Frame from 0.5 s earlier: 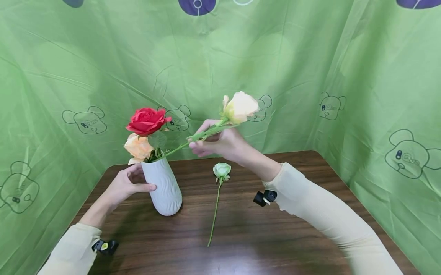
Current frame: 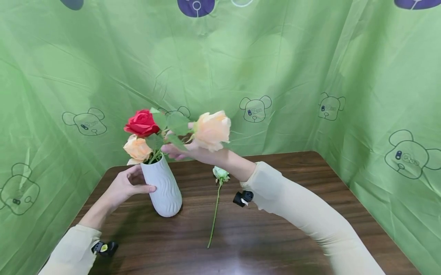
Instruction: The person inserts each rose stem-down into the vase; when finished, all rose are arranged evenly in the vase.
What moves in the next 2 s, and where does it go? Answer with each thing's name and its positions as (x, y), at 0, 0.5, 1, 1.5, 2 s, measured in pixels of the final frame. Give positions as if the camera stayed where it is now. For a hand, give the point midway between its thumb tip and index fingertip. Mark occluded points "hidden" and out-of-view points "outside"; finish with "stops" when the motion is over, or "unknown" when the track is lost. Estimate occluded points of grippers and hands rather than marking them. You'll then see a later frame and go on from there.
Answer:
large peach rose: (190, 128) (147, 145) (147, 154) stops

